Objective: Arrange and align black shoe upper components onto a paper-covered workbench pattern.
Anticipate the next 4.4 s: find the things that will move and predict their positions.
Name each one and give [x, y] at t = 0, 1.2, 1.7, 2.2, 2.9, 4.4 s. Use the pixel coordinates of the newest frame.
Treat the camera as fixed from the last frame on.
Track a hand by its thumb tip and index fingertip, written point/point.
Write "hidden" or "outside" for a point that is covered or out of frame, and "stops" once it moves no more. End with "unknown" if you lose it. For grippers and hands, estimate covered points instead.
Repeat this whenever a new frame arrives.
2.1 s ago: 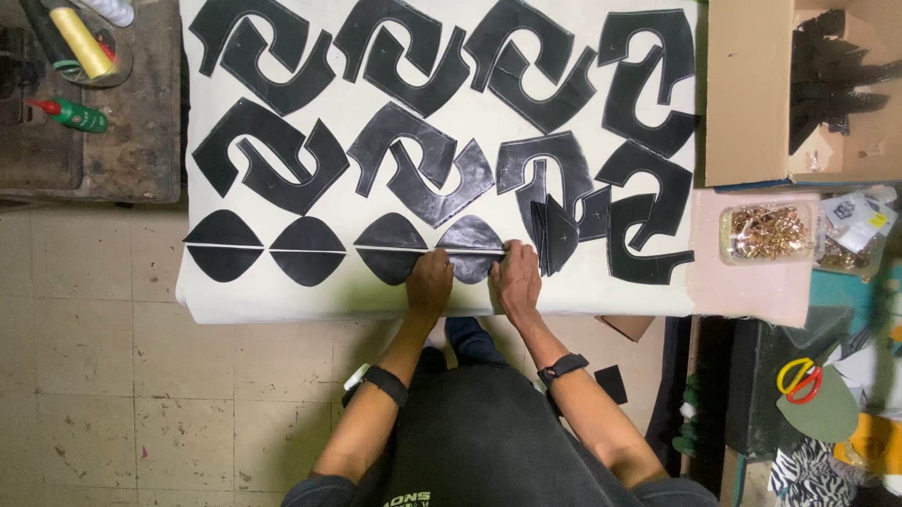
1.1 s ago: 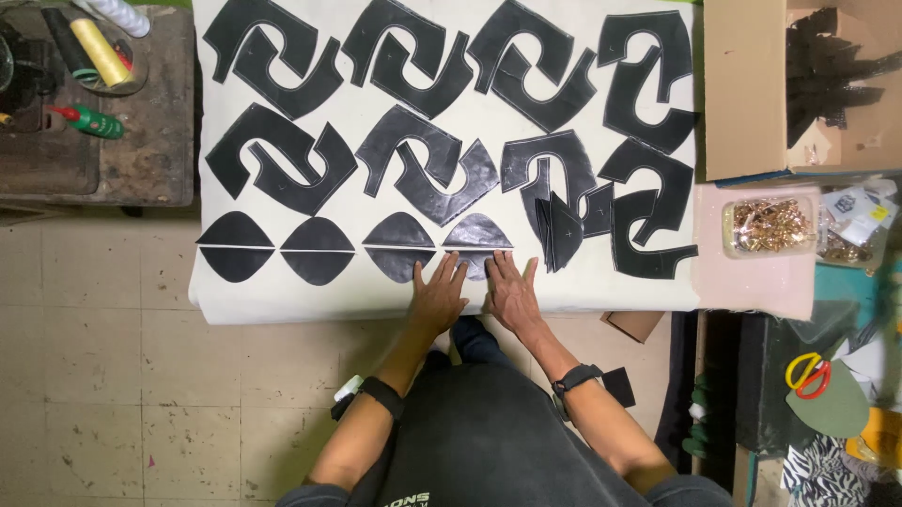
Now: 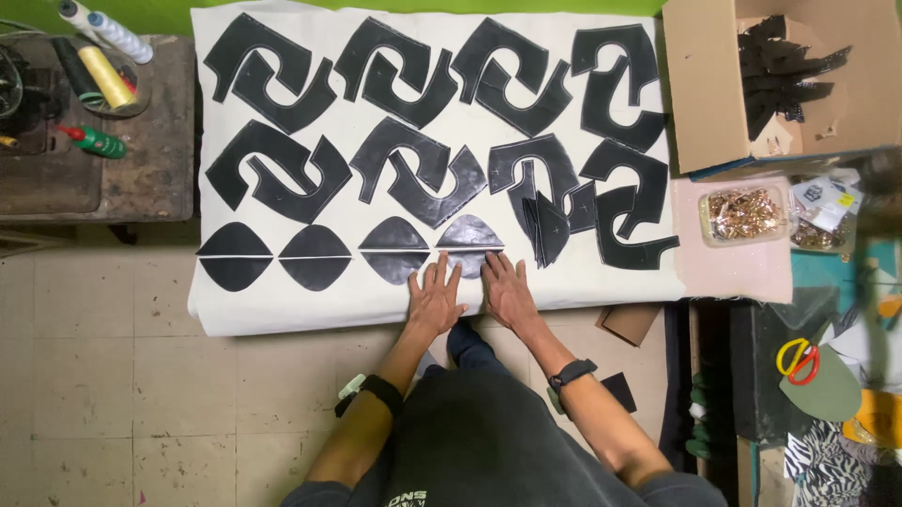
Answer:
black half-oval leather piece: hidden hidden hidden [672, 286] [623, 197] [583, 269]
stack of black leather pieces: [545, 228] [545, 228] [545, 228] [533, 253] [578, 210] [670, 196]
left hand: [466, 308]/[456, 263] [431, 365]/[423, 319] [458, 359]/[457, 330] [516, 254]/[534, 221] [504, 239]/[498, 232] [510, 266]/[507, 259]
right hand: [491, 293]/[486, 263] [475, 363]/[480, 317] [506, 337]/[517, 315] [536, 282]/[560, 253] [548, 231]/[577, 202] [554, 261]/[554, 254]

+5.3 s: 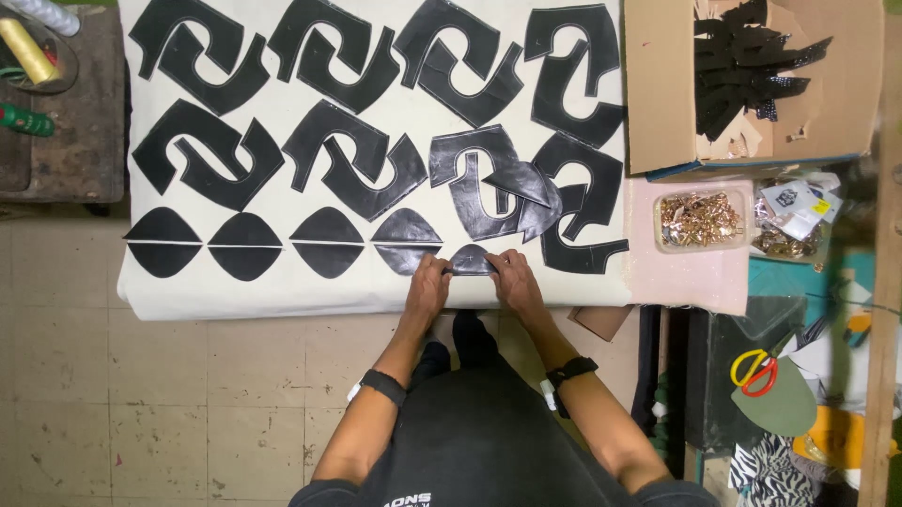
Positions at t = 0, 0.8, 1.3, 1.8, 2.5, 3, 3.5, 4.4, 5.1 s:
black half-oval leather piece: [516, 179] [516, 179] [516, 179] [516, 179] [495, 194] [478, 270] [469, 311] [476, 283] [473, 282]
left hand: [449, 276]/[448, 265] [451, 274]/[453, 269] [453, 274]/[451, 270] [452, 290]/[449, 284] [474, 237]/[470, 236] [449, 256]/[442, 251] [441, 291]/[433, 287] [444, 273]/[444, 268] [442, 267]/[436, 272]
right hand: [494, 275]/[489, 254] [496, 273]/[490, 254] [489, 283]/[487, 260] [501, 285]/[493, 266] [513, 217]/[518, 206] [501, 269]/[498, 255] [482, 311]/[491, 280] [487, 277]/[487, 264] [493, 269]/[497, 257]

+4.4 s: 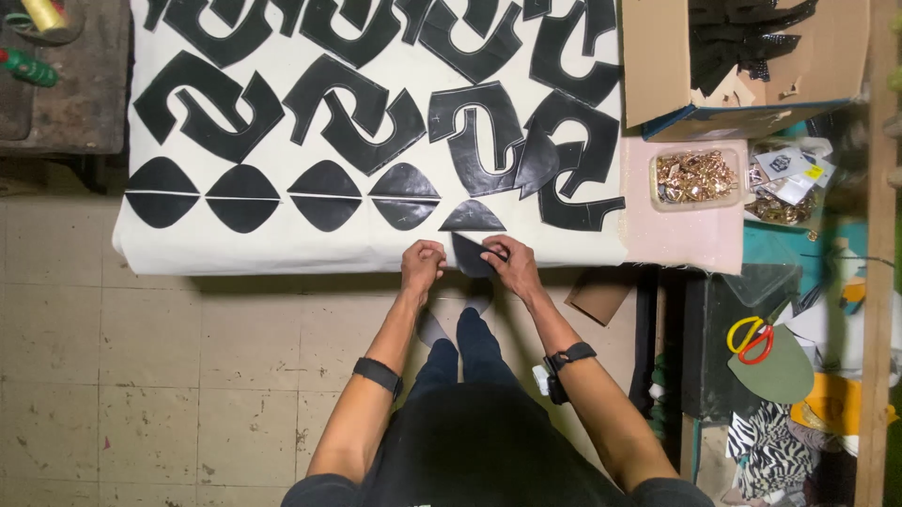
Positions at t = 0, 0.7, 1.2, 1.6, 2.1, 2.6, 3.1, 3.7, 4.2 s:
left hand: [442, 252]/[442, 248] [440, 245]/[434, 250] [438, 244]/[430, 249] [443, 257]/[437, 250] [451, 272]/[451, 242] [453, 284]/[452, 246] [452, 290]/[453, 248] [405, 279]/[389, 280] [385, 272]/[383, 266]
right hand: [484, 257]/[484, 244] [490, 248]/[495, 237] [488, 248]/[495, 243] [488, 249]/[496, 240] [489, 272]/[494, 244] [491, 288]/[487, 244] [497, 292]/[489, 246] [508, 280]/[512, 272] [496, 281]/[500, 271]

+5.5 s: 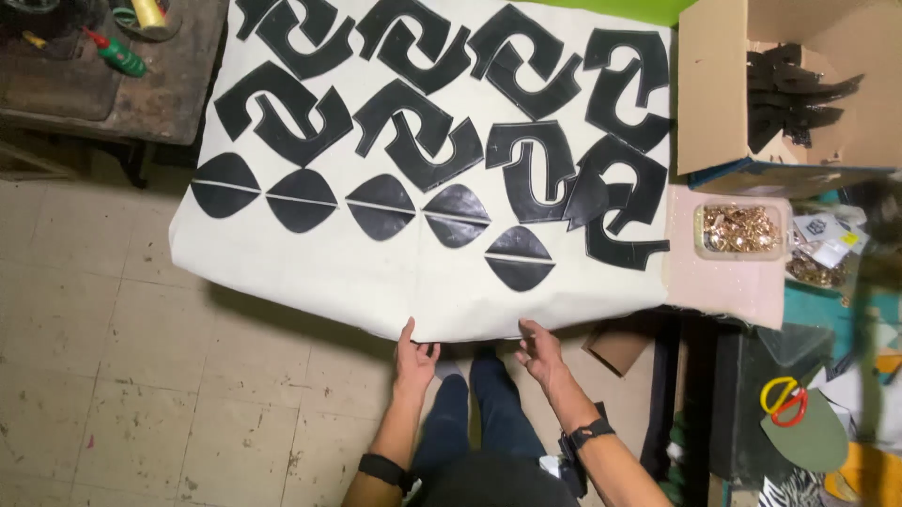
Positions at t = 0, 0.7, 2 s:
large white sheet: [434, 163] [399, 179] [385, 190]
left hand: [411, 320]/[416, 320] [373, 317]/[387, 308] [350, 319]/[371, 306]
right hand: [524, 321]/[526, 321] [527, 325]/[546, 340] [465, 372]/[464, 315]

